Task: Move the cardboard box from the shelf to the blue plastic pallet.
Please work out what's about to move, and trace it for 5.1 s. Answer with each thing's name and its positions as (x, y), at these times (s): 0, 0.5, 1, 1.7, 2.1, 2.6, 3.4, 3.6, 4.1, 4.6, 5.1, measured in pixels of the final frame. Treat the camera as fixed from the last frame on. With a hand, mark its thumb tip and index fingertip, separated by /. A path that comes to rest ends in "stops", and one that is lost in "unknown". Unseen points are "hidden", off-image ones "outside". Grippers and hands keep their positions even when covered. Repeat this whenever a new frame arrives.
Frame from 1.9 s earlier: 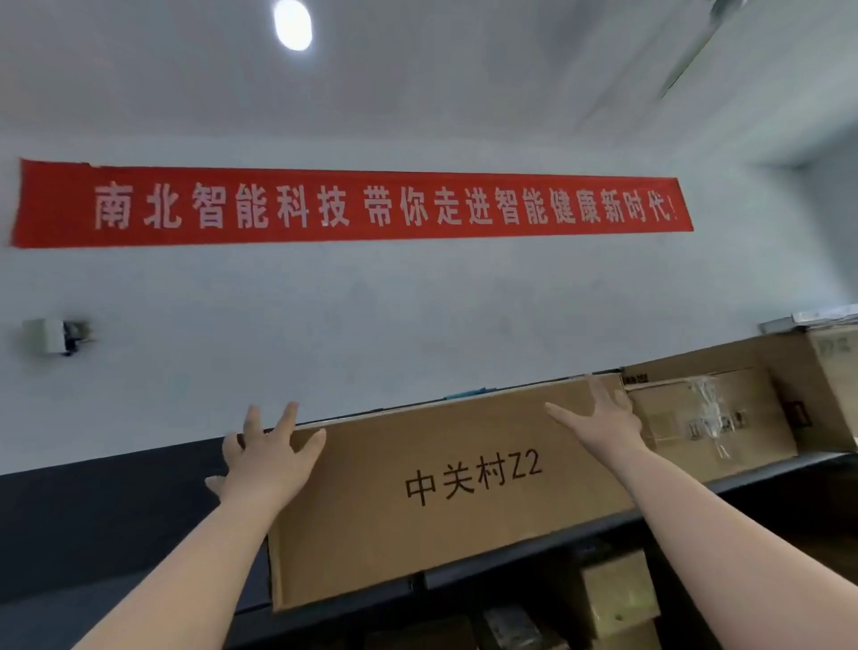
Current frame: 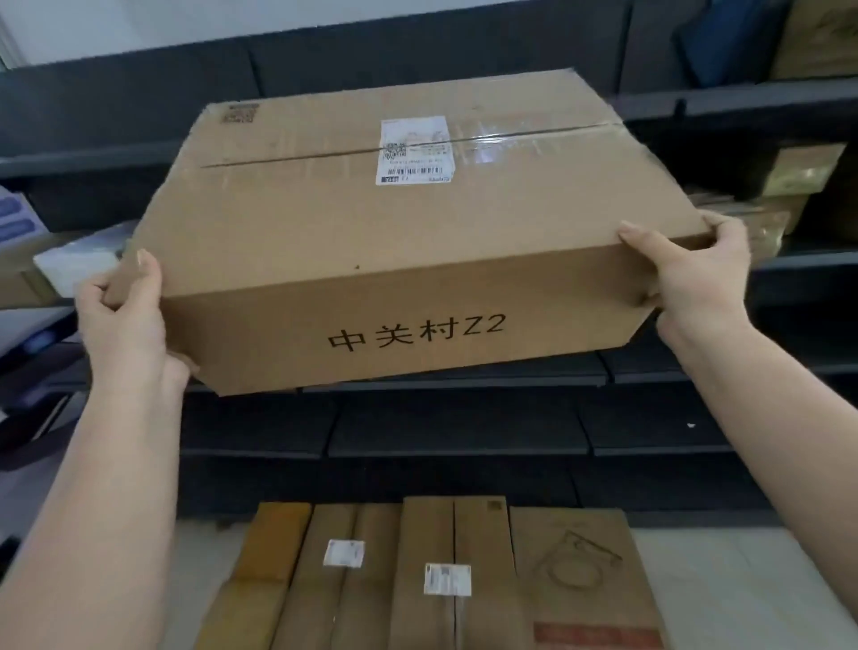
large cardboard box printed 中关村Z2: (416, 228) (289, 533) outside outside outside outside outside stops
left hand: (133, 238)/(127, 267) outside outside outside outside outside outside unknown
right hand: (621, 219)/(682, 206) (573, 558)/(645, 530) outside outside outside outside unknown

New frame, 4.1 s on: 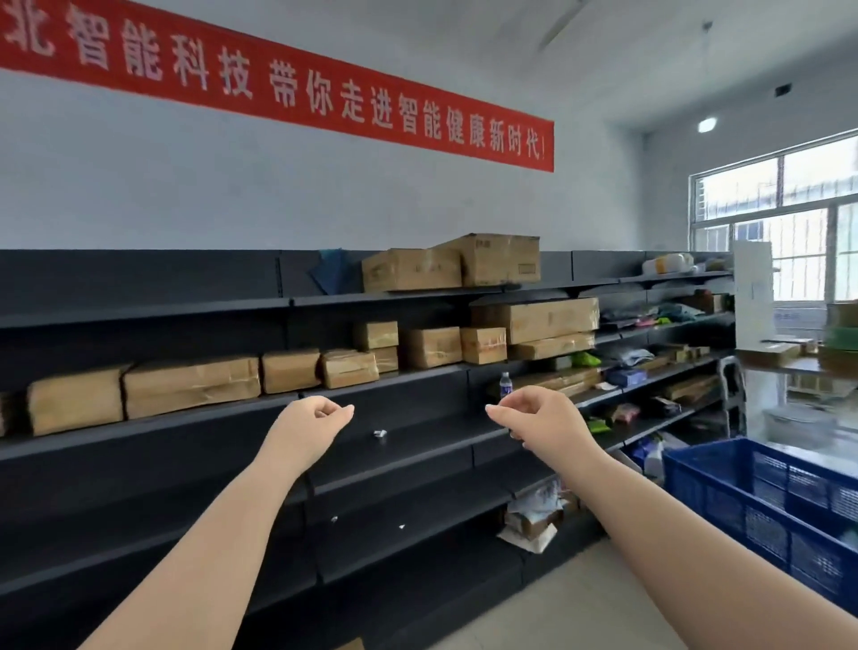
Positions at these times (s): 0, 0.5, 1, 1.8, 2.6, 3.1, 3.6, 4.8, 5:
small clear-taped cardboard box with handling symbols: (412, 269) (412, 269) (412, 269) (404, 270) (381, 297) (357, 361) (296, 617) outside outside
left hand: (351, 403)/(347, 417) (449, 325)/(448, 332) (443, 290)/(433, 291) (402, 243)/(384, 250) (388, 298)/(367, 296) (397, 385)/(363, 380) outside outside outside
right hand: (483, 404)/(493, 407) (525, 323)/(527, 327) (486, 288)/(489, 287) (447, 249)/(460, 251) (443, 290)/(446, 286) (453, 359)/(445, 351) (452, 542)/(432, 530) outside outside

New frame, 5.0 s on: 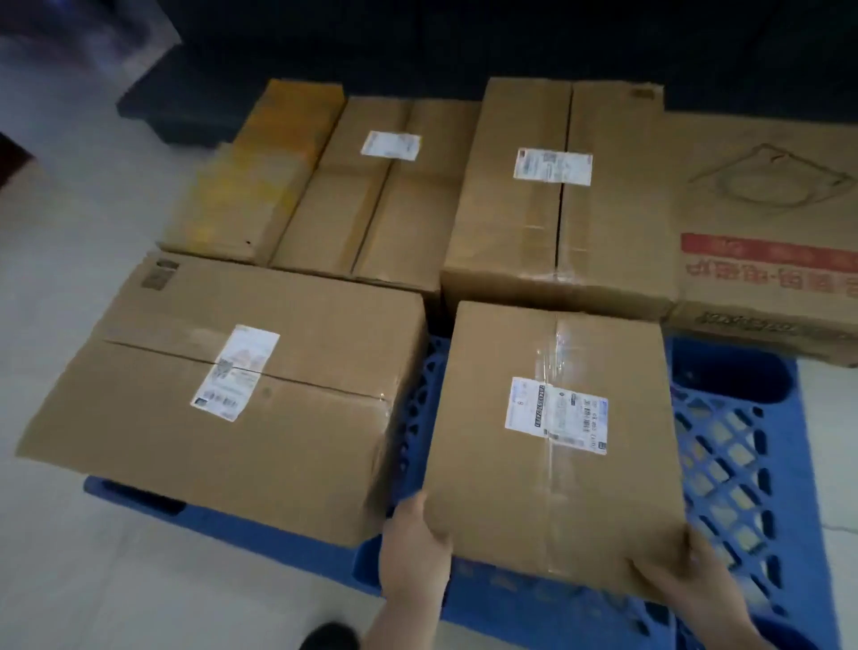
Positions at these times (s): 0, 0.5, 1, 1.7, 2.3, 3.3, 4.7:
large cardboard box printed 中关村Z2: (235, 389) (235, 389) (255, 383) (252, 411) (266, 422) hidden hidden
small clear-taped cardboard box with handling symbols: (556, 440) (526, 431) (539, 446) (538, 442) (514, 490) hidden hidden
left hand: (458, 523)/(429, 481) (362, 413)/(361, 389) (370, 323)/(353, 277) (425, 343)/(408, 307) (435, 414)/(409, 373) unknown
right hand: (626, 558)/(682, 523) (495, 441)/(562, 405) (427, 384)/(477, 321) (498, 400)/(592, 373) (512, 461)/(618, 434) unknown

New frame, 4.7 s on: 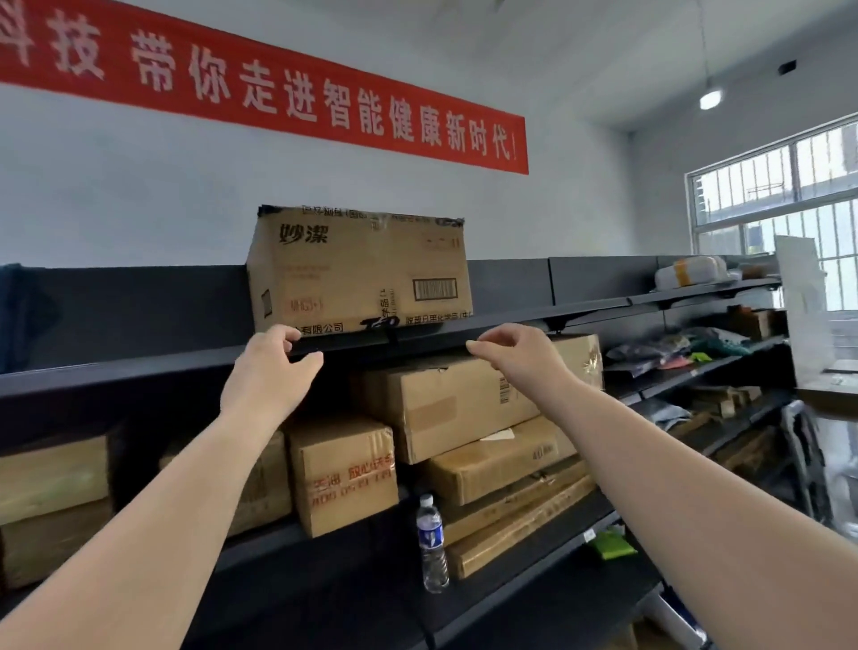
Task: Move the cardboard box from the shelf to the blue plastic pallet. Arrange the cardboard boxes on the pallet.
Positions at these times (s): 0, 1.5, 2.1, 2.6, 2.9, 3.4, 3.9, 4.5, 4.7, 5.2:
cardboard box printed 妙洁 and TOP: (362, 272) (304, 381) hidden hidden hidden hidden hidden hidden hidden hidden
left hand: (319, 348)/(299, 328) (111, 324)/(130, 357) unknown
right hand: (465, 339)/(471, 338) (457, 252)/(427, 283) unknown

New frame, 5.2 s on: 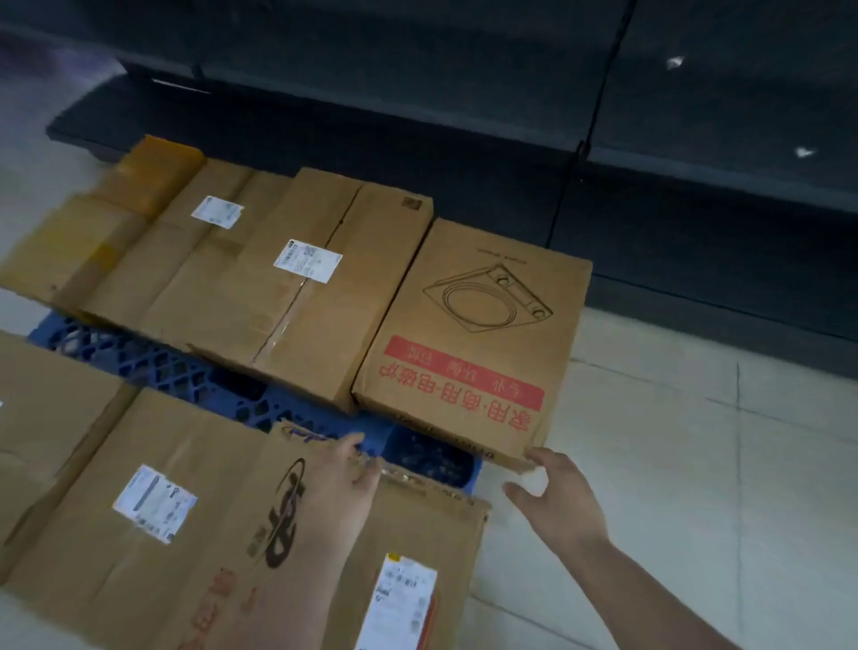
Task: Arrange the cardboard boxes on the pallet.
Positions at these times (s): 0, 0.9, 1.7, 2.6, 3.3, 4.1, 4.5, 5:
induction cooker box with red stripe: (476, 335) (485, 334) (480, 361) (436, 359) stops
left hand: (378, 452)/(362, 427) (411, 357)/(375, 375) (395, 388)/(362, 414) (314, 378)/(287, 411) (160, 309)/(111, 350) unknown
right hand: (508, 474)/(525, 439) (468, 274)/(476, 228) (444, 286)/(447, 236) (375, 250)/(389, 202) (229, 182)/(214, 177) unknown

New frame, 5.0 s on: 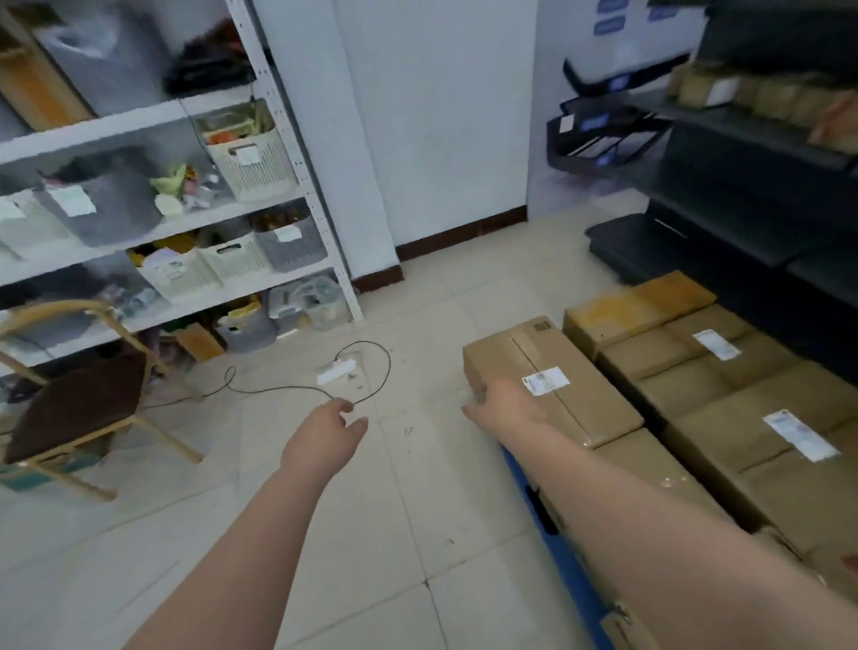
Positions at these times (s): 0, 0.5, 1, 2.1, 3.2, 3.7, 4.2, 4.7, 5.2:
flat cardboard box with white and yellow label: (697, 359) (697, 359) (697, 359) (697, 359) (697, 359) (697, 359) (686, 367) (694, 372) (676, 377)
small orange-taped box: (673, 295) (673, 295) (673, 295) (673, 295) (656, 300) (661, 294) stops
left hand: (362, 413)/(349, 405) (407, 245)/(405, 244) (465, 197)/(468, 199) (633, 192)/(637, 194) (625, 301)/(625, 299) (679, 319)/(689, 313) (702, 329)/(711, 318) (719, 317)/(730, 310) (712, 322)/(714, 319)
right hand: (466, 403)/(481, 395) (467, 244)/(482, 246) (497, 210)/(508, 218) (643, 202)/(660, 210) (643, 317)/(667, 327) (678, 344)/(699, 354) (694, 342)/(728, 352) (695, 327)/(730, 334) (676, 334)/(710, 340)

